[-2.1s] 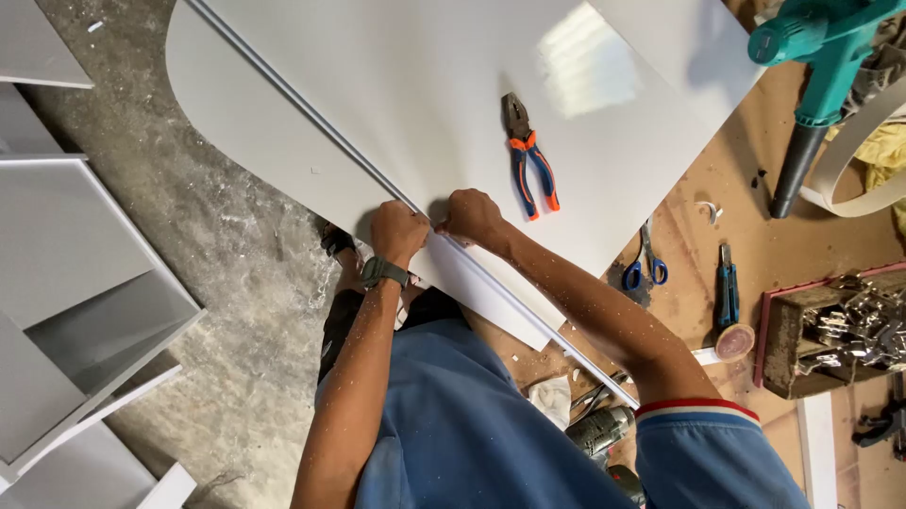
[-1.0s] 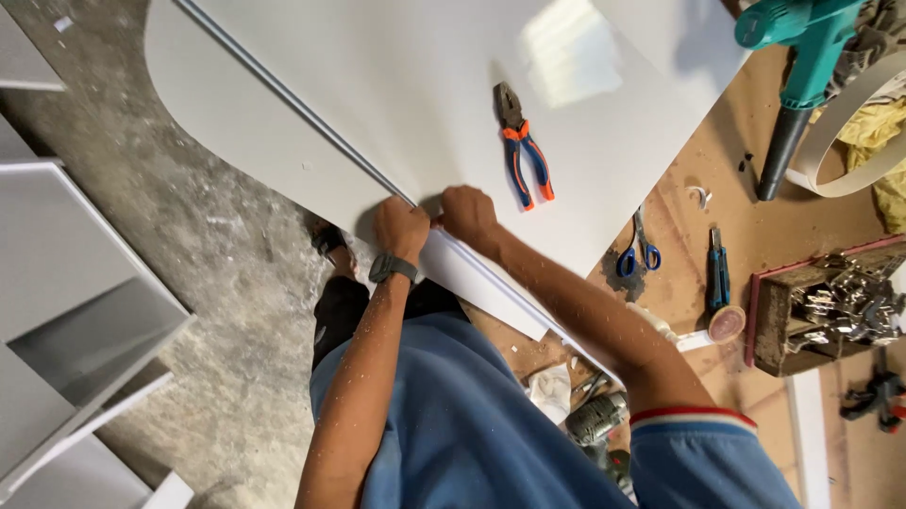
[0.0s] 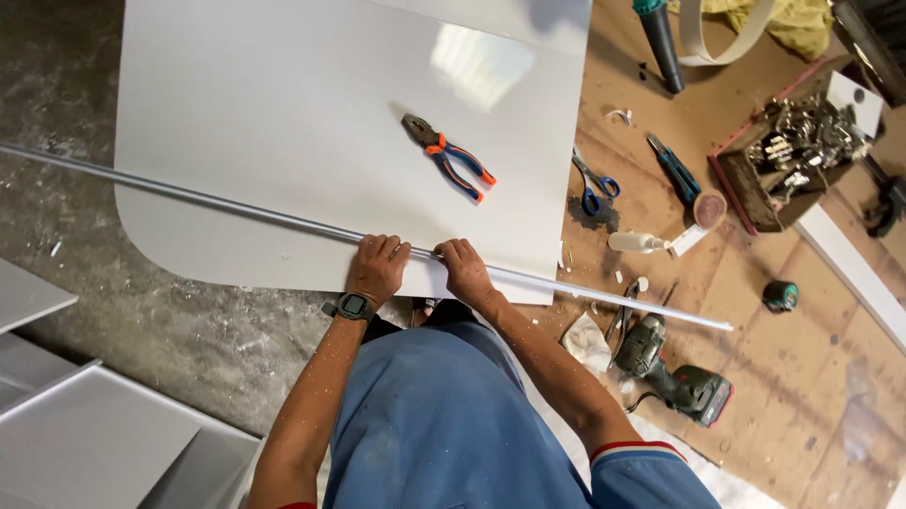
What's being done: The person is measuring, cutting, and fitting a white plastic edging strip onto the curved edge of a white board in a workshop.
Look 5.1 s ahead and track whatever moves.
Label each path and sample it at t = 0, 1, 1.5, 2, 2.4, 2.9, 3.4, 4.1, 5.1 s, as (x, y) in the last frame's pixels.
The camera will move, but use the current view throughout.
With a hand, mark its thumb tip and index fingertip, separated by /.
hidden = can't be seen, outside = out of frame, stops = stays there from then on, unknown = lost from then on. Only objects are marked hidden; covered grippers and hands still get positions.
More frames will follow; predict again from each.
long white plastic edging strip: (368, 240) (381, 245) (378, 250) (372, 271) (376, 267) (380, 267) (359, 265) (340, 266) (337, 246)
left hand: (405, 257)/(404, 247) (412, 251)/(410, 249) (414, 264)/(407, 267) (423, 273)/(415, 275) (420, 270)/(415, 278) (423, 275)/(418, 284) (389, 269)/(385, 277) (381, 272)/(373, 282) (367, 256)/(365, 252)
right hand: (446, 260)/(438, 252) (446, 260)/(446, 253) (458, 265)/(463, 257) (434, 279)/(433, 284) (433, 275)/(430, 285) (435, 278)/(439, 288) (428, 273)/(426, 290) (396, 273)/(400, 289) (417, 264)/(415, 252)

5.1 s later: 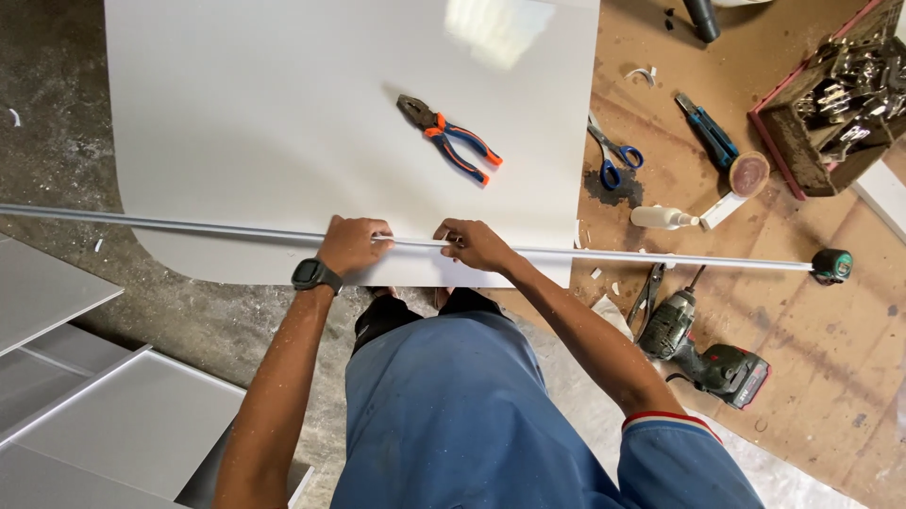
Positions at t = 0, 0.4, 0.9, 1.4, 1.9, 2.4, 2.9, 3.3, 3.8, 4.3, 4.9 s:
long white plastic edging strip: (361, 239) (400, 238) (417, 248) (415, 253) (417, 248) (421, 248) (416, 249) stops
blue-handled scissors: (609, 148) (609, 148) (609, 148) (608, 147) (598, 163) (604, 171) (598, 179) (593, 191) (505, 290) (467, 291) (455, 293)
left hand: (391, 247)/(389, 242) (453, 248)/(455, 238) (462, 249)/(467, 246) (448, 256)/(448, 255) (455, 252)/(456, 248) (457, 254)/(460, 250) (451, 249)/(458, 240) stops
right hand: (441, 253)/(439, 241) (487, 225)/(484, 210) (614, 192)/(636, 157) (614, 179)/(639, 148) (601, 185)/(624, 171) (595, 209)/(629, 180) (587, 213)/(614, 198) (589, 226)/(617, 203) (497, 321)/(492, 302) (479, 312)/(456, 302) (450, 311)/(450, 290)

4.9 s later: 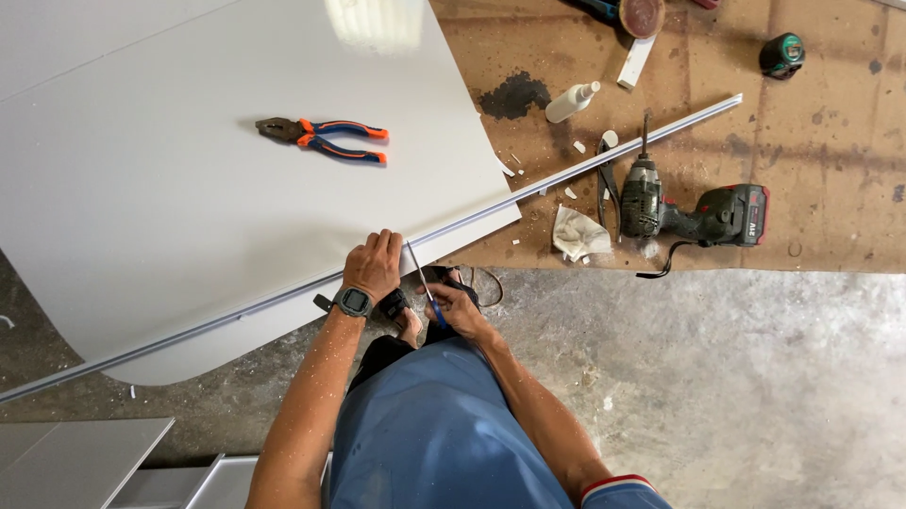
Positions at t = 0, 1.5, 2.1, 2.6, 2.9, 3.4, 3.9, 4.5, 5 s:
blue-handled scissors: (428, 291) (417, 269) (433, 281) (439, 281) (440, 283) (424, 268) (427, 272) (433, 269) (455, 226)
left hand: (388, 250)/(391, 243) (381, 250)/(384, 242) (396, 240)/(394, 238) (401, 246)/(396, 242) (402, 237)/(397, 241) (398, 234)/(395, 241) (401, 235)/(397, 242) (406, 237)/(405, 246) (411, 247)/(414, 243)
right hand: (422, 312)/(418, 292) (435, 282)/(408, 279) (444, 304)/(425, 295) (442, 301)/(434, 298) (454, 299)/(431, 297) (430, 289)/(417, 280) (427, 291)/(421, 285) (422, 287)/(427, 287) (435, 247)/(452, 219)

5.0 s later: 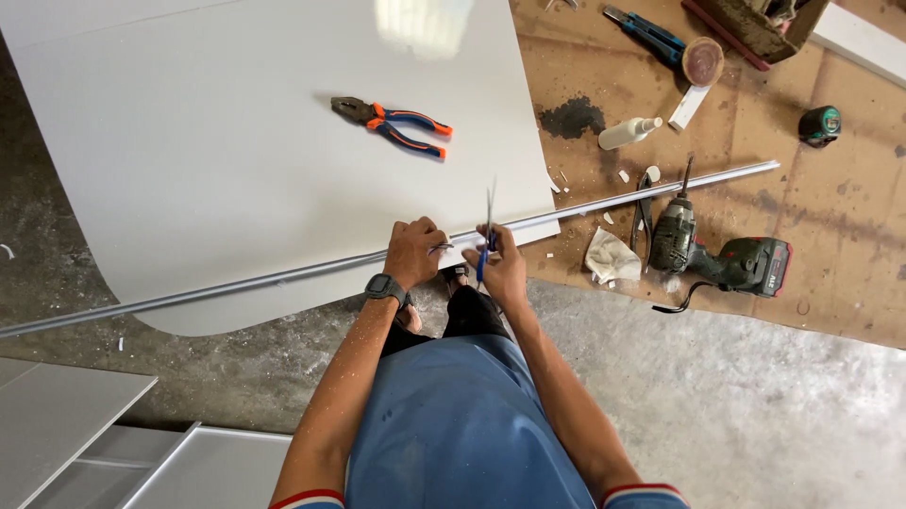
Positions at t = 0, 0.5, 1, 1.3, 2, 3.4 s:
long white plastic edging strip: (385, 256) (366, 255) (367, 255) (368, 265) (353, 261) (327, 264)
blue-handled scissors: (487, 236) (490, 223) (493, 226) (498, 237) (426, 293) (389, 180)
left hand: (440, 249)/(443, 245) (386, 259)/(389, 246) (365, 263)/(388, 248) (366, 272)/(381, 263) (366, 264)/(378, 247) (337, 262)/(335, 249)
right hand: (465, 253)/(485, 229) (462, 239)/(479, 220) (470, 243)/(484, 221) (479, 252)/(489, 227) (399, 311)/(406, 302) (501, 195)/(549, 187)

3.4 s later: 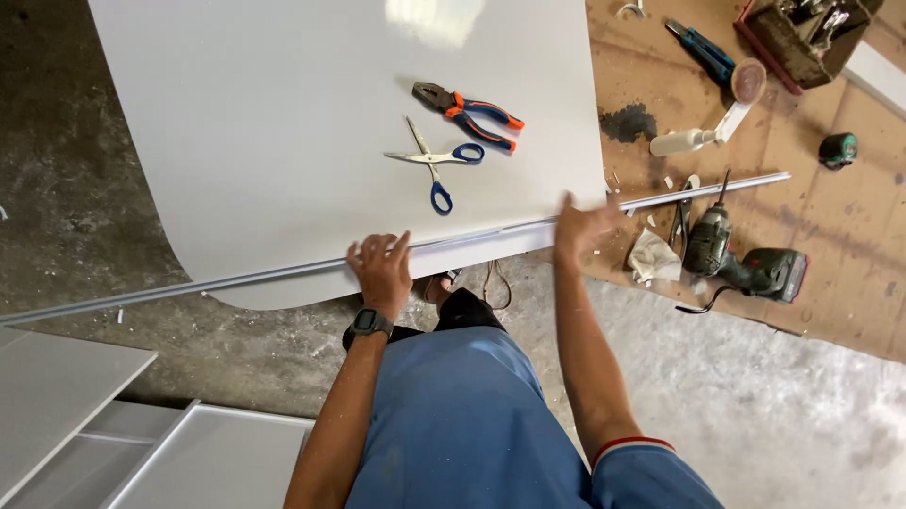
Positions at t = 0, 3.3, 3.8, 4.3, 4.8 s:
long white plastic edging strip: (399, 250) (418, 186) (328, 274) (277, 264) (236, 349)
right hand: (569, 196)/(616, 192) (777, 189)/(762, 176) (607, 282)/(613, 281) (564, 280)/(575, 273) (516, 261)/(531, 249)

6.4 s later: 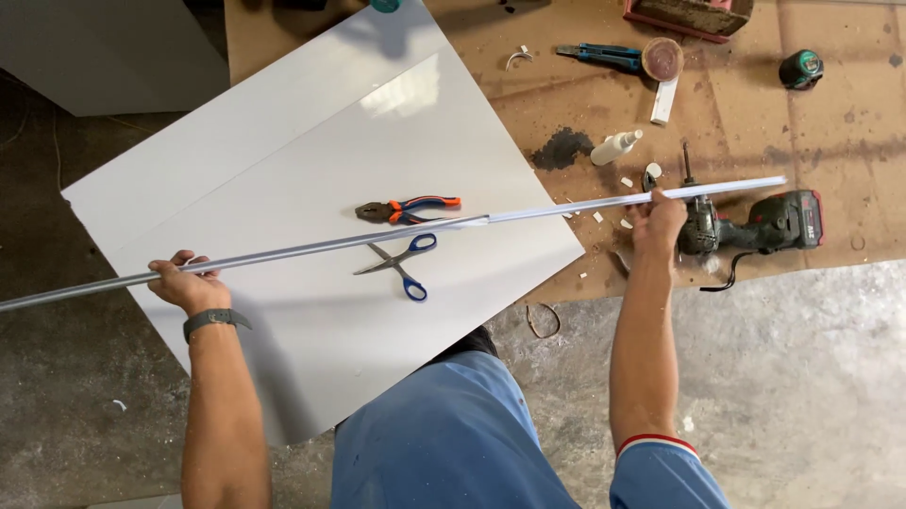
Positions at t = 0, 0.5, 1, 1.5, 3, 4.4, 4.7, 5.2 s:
long white plastic edging strip: (389, 233) (374, 250) (372, 246) (375, 247) (352, 258) (359, 262) stops
left hand: (148, 267)/(159, 263) (175, 276)/(192, 276) (246, 256)/(260, 267) (420, 242)/(418, 228) (393, 256)/(402, 257) stops
right hand: (655, 189)/(657, 188) (454, 239)/(442, 221) (437, 235)/(435, 227) (441, 233)/(441, 228) (403, 246)/(408, 243) (407, 247)/(411, 250) (407, 253)/(412, 265) (420, 254)/(420, 260)

